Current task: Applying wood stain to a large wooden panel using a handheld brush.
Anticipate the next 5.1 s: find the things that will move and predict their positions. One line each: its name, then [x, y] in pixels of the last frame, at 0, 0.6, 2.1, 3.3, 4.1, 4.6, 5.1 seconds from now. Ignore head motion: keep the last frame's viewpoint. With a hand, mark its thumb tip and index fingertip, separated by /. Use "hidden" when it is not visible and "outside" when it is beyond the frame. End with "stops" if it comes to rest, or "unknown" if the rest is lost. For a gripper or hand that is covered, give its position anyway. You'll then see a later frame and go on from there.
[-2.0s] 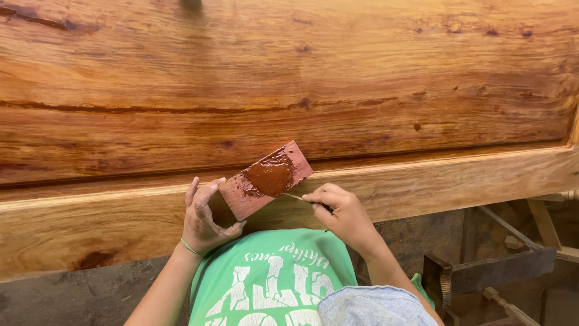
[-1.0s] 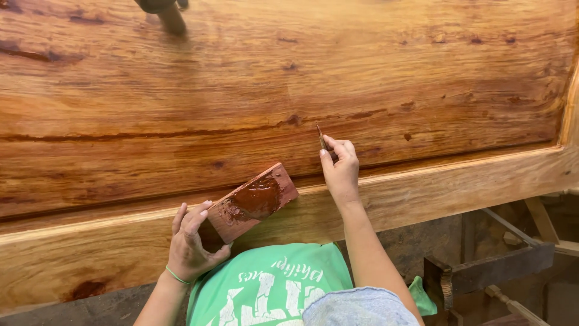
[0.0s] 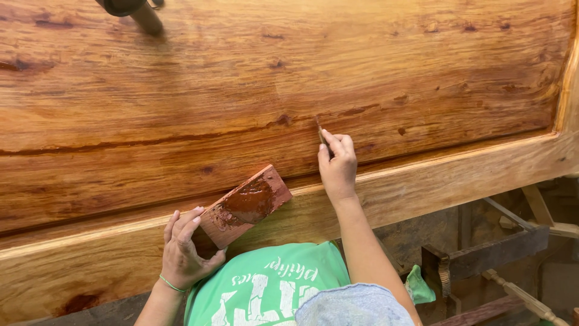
thin wooden-handled stain brush: [321, 134] [317, 134] [335, 133] [292, 203] [334, 132] [328, 132] [334, 130]
right hand: [323, 146]/[323, 132] [320, 146]/[319, 132] [334, 143]/[335, 130] [296, 209]/[292, 201] [337, 142]/[336, 128] [330, 144]/[330, 129] [336, 141]/[334, 127]

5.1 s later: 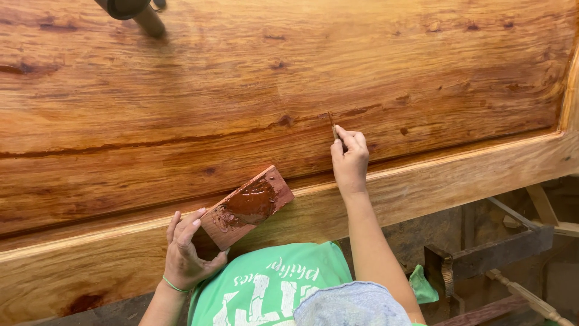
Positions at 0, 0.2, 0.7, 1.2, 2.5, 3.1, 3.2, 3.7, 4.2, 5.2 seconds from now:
small rectangular wooden palette with brown stain: [247, 207] [247, 208] [248, 208] [247, 208] [248, 209] [239, 217] stops
thin wooden-handled stain brush: [335, 130] [333, 131] [334, 133] [334, 134] [296, 138] [285, 139] [284, 139] [288, 144] [288, 143] [273, 150]
left hand: [222, 244]/[199, 223] [222, 244]/[199, 223] [222, 244]/[200, 224] [222, 244]/[200, 224] [223, 246]/[200, 226] [215, 253]/[189, 233] stops
right hand: [337, 141]/[335, 127] [335, 141]/[334, 127] [335, 143]/[333, 130] [335, 144]/[334, 133] [300, 152]/[297, 136] [291, 148]/[287, 134] [289, 149]/[285, 135] [292, 155]/[289, 140] [291, 153]/[287, 138] [278, 159]/[273, 144]

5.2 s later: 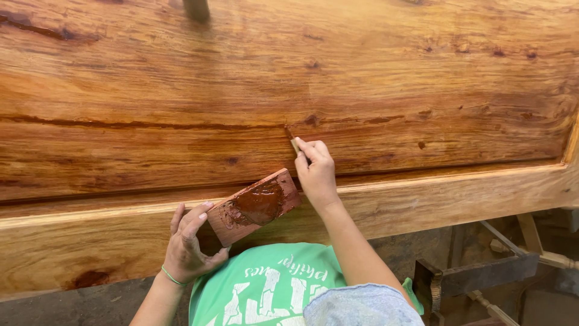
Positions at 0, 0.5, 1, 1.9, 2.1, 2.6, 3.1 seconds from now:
thin wooden-handled stain brush: [295, 144] [293, 142] [289, 142] [293, 142] [282, 144] stops
right hand: [299, 154]/[296, 139] [297, 152]/[293, 137] [293, 152]/[288, 137] [296, 151]/[290, 138] [287, 153]/[281, 139] [286, 154]/[279, 141] [282, 151]/[276, 138]

